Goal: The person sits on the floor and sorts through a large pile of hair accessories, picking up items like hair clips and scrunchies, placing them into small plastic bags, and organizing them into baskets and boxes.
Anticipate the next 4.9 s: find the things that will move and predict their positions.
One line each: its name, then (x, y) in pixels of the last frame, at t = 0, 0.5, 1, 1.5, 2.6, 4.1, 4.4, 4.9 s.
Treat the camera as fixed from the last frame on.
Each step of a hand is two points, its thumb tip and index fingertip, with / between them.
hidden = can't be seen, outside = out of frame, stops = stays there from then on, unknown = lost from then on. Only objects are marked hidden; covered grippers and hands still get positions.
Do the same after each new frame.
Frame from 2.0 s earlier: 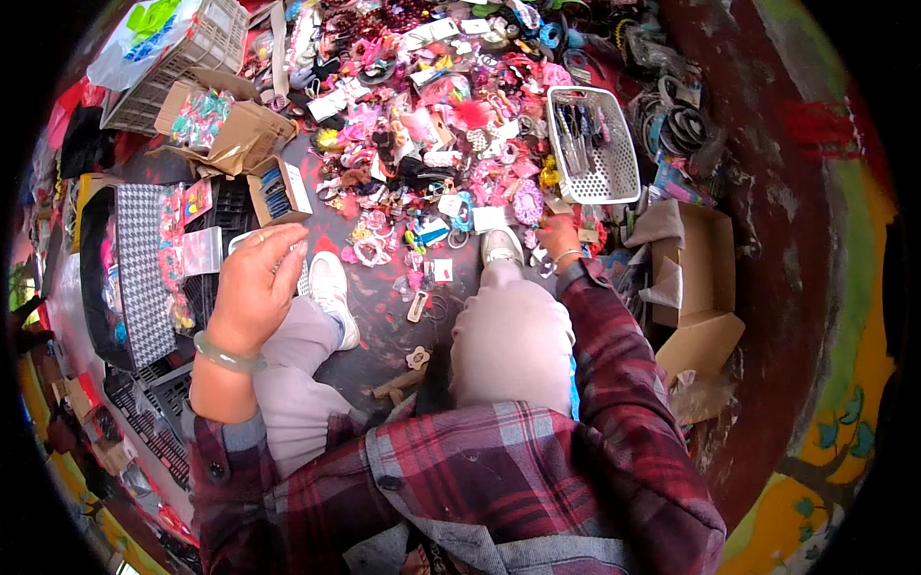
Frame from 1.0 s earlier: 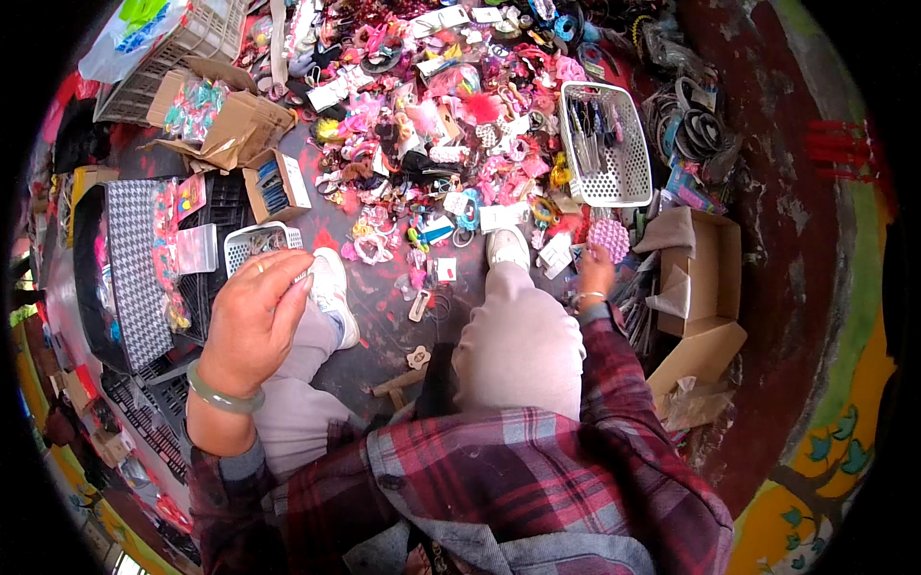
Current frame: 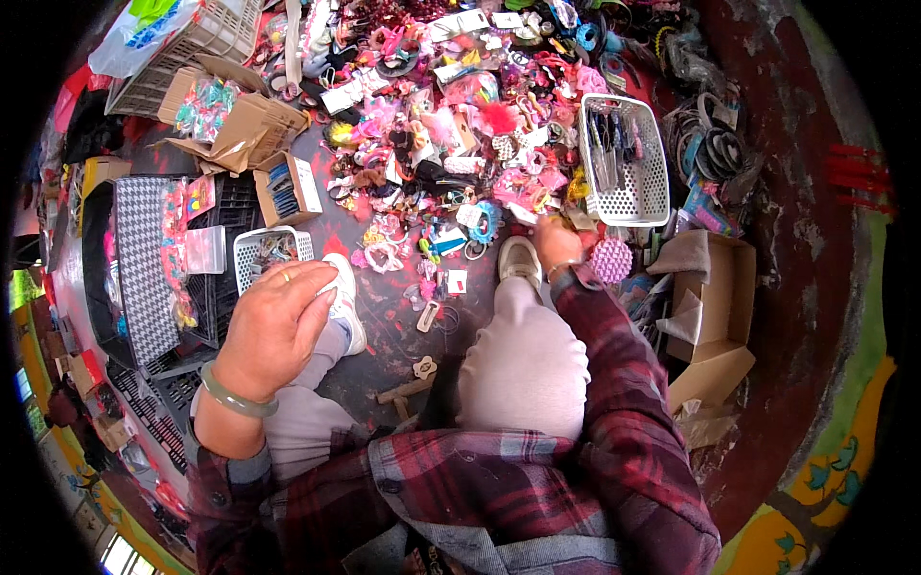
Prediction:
white accessory card: (524, 216) (583, 271) (581, 277) (577, 287) hidden hidden hidden hidden
pink and red frilly hair accessory with white tag: (520, 188) (520, 188) (524, 191) (510, 176) (265, 179) (316, 97) (334, 84) (324, 102)
left hand: (323, 299)/(331, 272) (327, 313)/(334, 287) (330, 310)/(336, 285) (347, 283)/(349, 257) (316, 186)/(299, 104) (323, 100)/(346, 67) (318, 117)/(337, 93) (332, 122)/(362, 122)
right hand: (545, 230)/(548, 225) (595, 262)/(600, 253) (535, 208)/(540, 206) (544, 179)/(531, 166) (388, 143)/(400, 165) (441, 75)/(413, 55) (473, 57)/(439, 57) (457, 71)/(430, 68)

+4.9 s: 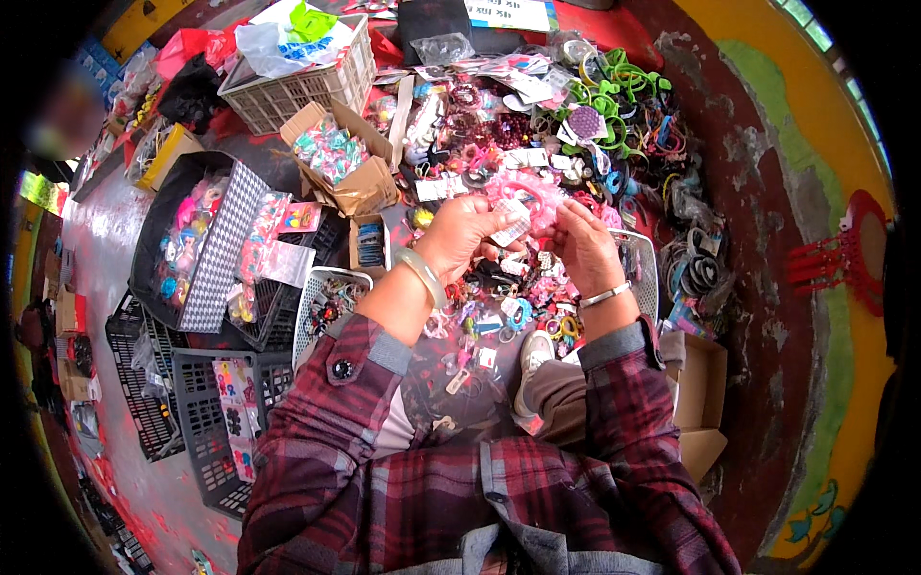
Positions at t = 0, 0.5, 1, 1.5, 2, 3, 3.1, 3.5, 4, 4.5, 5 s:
pink and red frilly hair accessory with white tag: (525, 201) (527, 218) (526, 212) (517, 220) (513, 223) (525, 280) (525, 280) (513, 260) (514, 253) (519, 228) (527, 253)
left hand: (512, 210)/(519, 216) (484, 219)/(512, 191) (495, 202)/(506, 193) (487, 197)/(508, 204) (492, 199)/(508, 214) (514, 270)/(517, 265) (515, 267)/(518, 263) (499, 224)/(511, 229) (507, 218)/(520, 204) (500, 214)/(482, 180) (525, 249)/(521, 243)
right hand: (567, 206)/(551, 199) (557, 214)/(549, 213) (548, 216)/(539, 204) (542, 217)/(539, 206) (526, 233)/(522, 212) (545, 211)/(533, 226) (549, 209)/(534, 224) (527, 226)/(520, 222) (541, 217)/(518, 198) (539, 214)/(530, 220) (529, 227)/(527, 225)

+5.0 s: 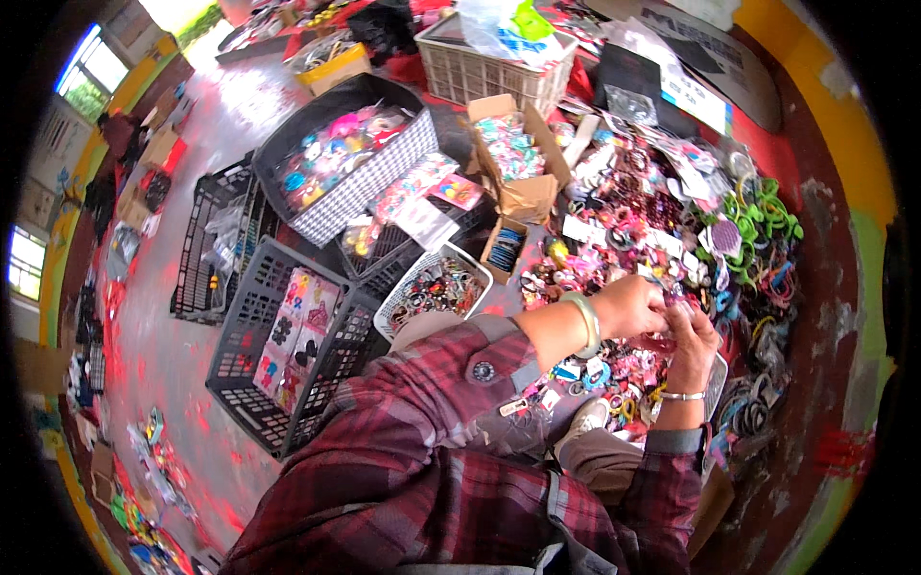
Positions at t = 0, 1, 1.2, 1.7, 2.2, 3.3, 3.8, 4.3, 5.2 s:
pink and red frilly hair accessory with white tag: (662, 331) (687, 335) (682, 339) (654, 339) (639, 339) (633, 344) (632, 343) (628, 346) (666, 381)
small clear plastic bag: hidden hidden hidden (423, 222) (427, 223) (425, 226) (426, 226) (449, 264) (630, 339)
left hand: (663, 327)/(660, 320) (663, 265)/(660, 271) (510, 208)/(523, 219) (422, 254)/(424, 254) (431, 242)/(434, 244) (431, 254)/(429, 247) (428, 247)/(431, 254) (458, 263)/(465, 269) (602, 333)/(614, 336)
right hand: (674, 310)/(674, 308) (711, 323)/(706, 307) (703, 327)/(697, 317) (675, 323)/(668, 316) (661, 319)/(654, 313) (655, 323)/(649, 316) (654, 323)/(648, 317) (650, 326)/(645, 316) (675, 349)/(666, 333)

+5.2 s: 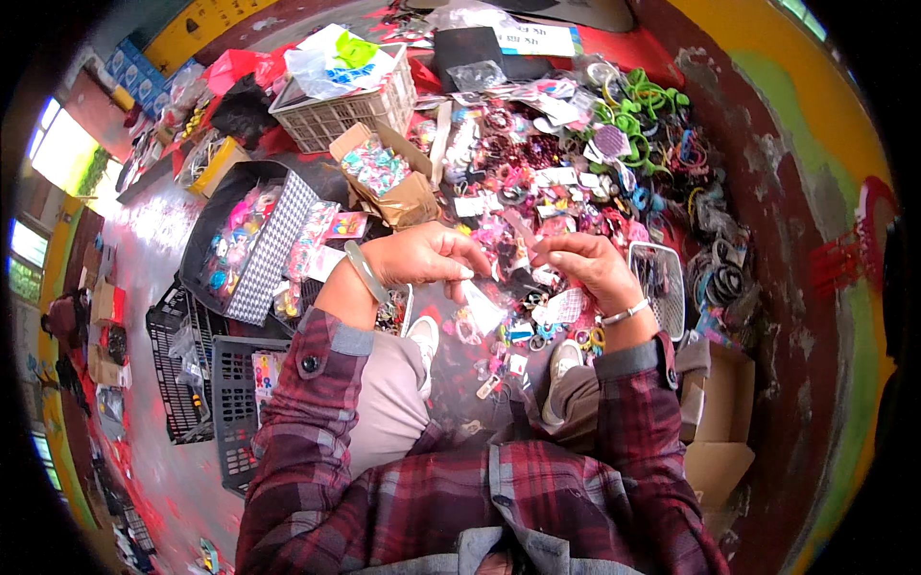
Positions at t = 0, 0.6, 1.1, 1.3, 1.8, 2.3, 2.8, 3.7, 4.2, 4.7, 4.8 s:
pink and red frilly hair accessory with white tag: (566, 287) (586, 276) (582, 275) (576, 276) (556, 280) (559, 286) (557, 285) (555, 287) (563, 270) (535, 275) (536, 276)
small clear plastic bag: (497, 266) (517, 236) (515, 234) (509, 236) (537, 241) (522, 284) (518, 292) (515, 294) (503, 274) (511, 280) (510, 281)
left hand: (468, 275)/(488, 273) (462, 213)/(465, 210) (451, 205)/(454, 198) (457, 207)/(455, 195) (524, 268)/(535, 228) (517, 262)/(525, 261) (521, 264)/(522, 261) (503, 273)/(514, 264) (490, 259)/(494, 261) (501, 266)/(505, 269) (503, 270)/(507, 271)
right hand: (553, 255)/(543, 246) (579, 244)/(577, 251) (577, 246)/(577, 254) (572, 243)/(570, 252) (546, 242)/(539, 250) (545, 264)/(546, 246) (545, 260)/(542, 263) (536, 266)/(532, 263) (560, 260)/(555, 245) (545, 268)/(531, 261) (545, 268)/(533, 263)

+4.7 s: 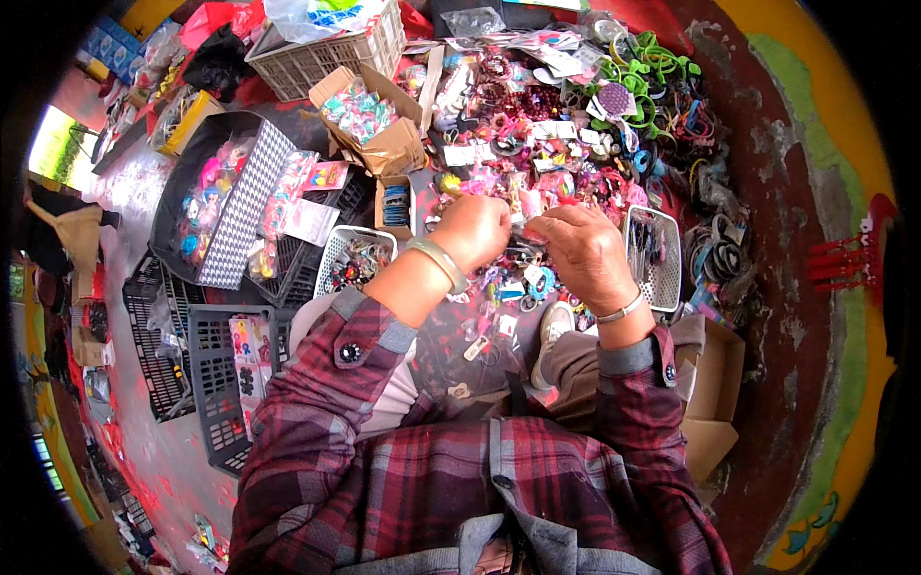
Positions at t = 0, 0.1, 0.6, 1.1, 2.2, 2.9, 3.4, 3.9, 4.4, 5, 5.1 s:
pink and red frilly hair accessory with white tag: (544, 241) (543, 243) (534, 237) (537, 240) (536, 220) (550, 220) (535, 201) (543, 198) (537, 190) (542, 190) (535, 188)
small clear plastic bag: (514, 244) (513, 245) (519, 251) (528, 248) (527, 186) (540, 178) (521, 161) (523, 162) (515, 156) stops
left hand: (499, 226)/(503, 229) (502, 230)/(506, 231) (514, 236)/(522, 237) (533, 219)/(534, 215) (510, 172)/(540, 174) (522, 184)/(549, 191) (507, 177)/(530, 182) (531, 191)/(541, 195) (519, 188)/(527, 185) (522, 182)/(539, 191) (521, 183)/(537, 190)
right hand: (555, 235)/(540, 225) (554, 234)/(541, 227) (545, 238)/(539, 225) (537, 237)/(536, 230) (551, 199)/(548, 183) (552, 197)/(549, 186) (557, 197)/(551, 190) (558, 200)/(554, 194) (570, 199)/(564, 194) (567, 195)/(563, 195) (561, 197)/(558, 191)

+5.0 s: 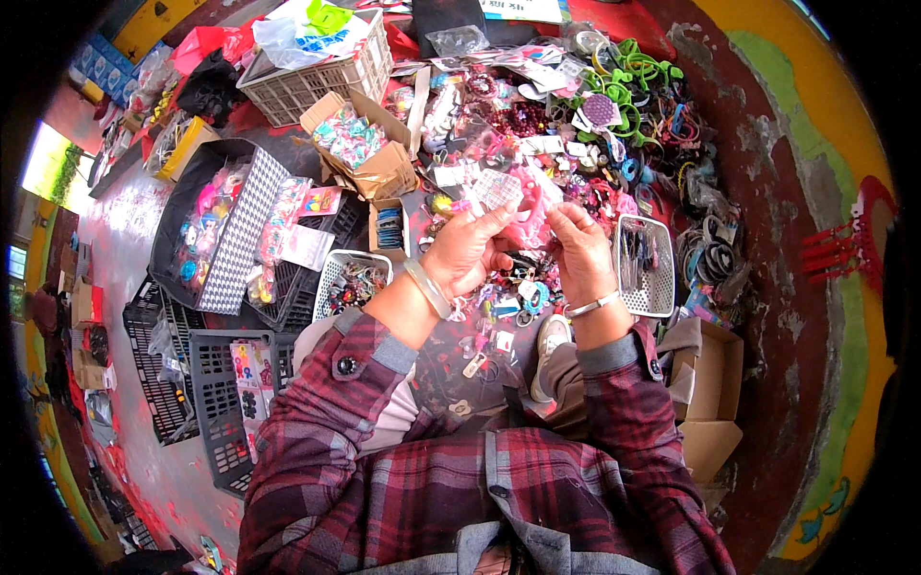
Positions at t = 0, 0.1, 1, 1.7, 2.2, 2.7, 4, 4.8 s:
pink and red frilly hair accessory with white tag: (527, 208) (520, 207) (549, 207) (538, 193) (547, 190) (536, 199) (534, 219) (523, 238)
small clear plastic bag: (502, 175) (495, 174) (537, 177) (528, 163) (537, 166) (532, 180) (535, 227) (523, 241)
left hand: (507, 202)/(524, 209) (506, 203)/(522, 208) (538, 248)/(544, 238) (528, 234)/(537, 214) (533, 244)/(544, 223) (537, 253)/(544, 252) (512, 201)/(528, 199) (518, 215)/(534, 212)
right hand: (552, 212)/(548, 211) (546, 214)/(543, 208) (550, 206)/(555, 196) (546, 218)/(544, 207) (552, 211)/(550, 201) (572, 213)/(559, 204) (562, 207)/(546, 203) (543, 220)/(541, 207)

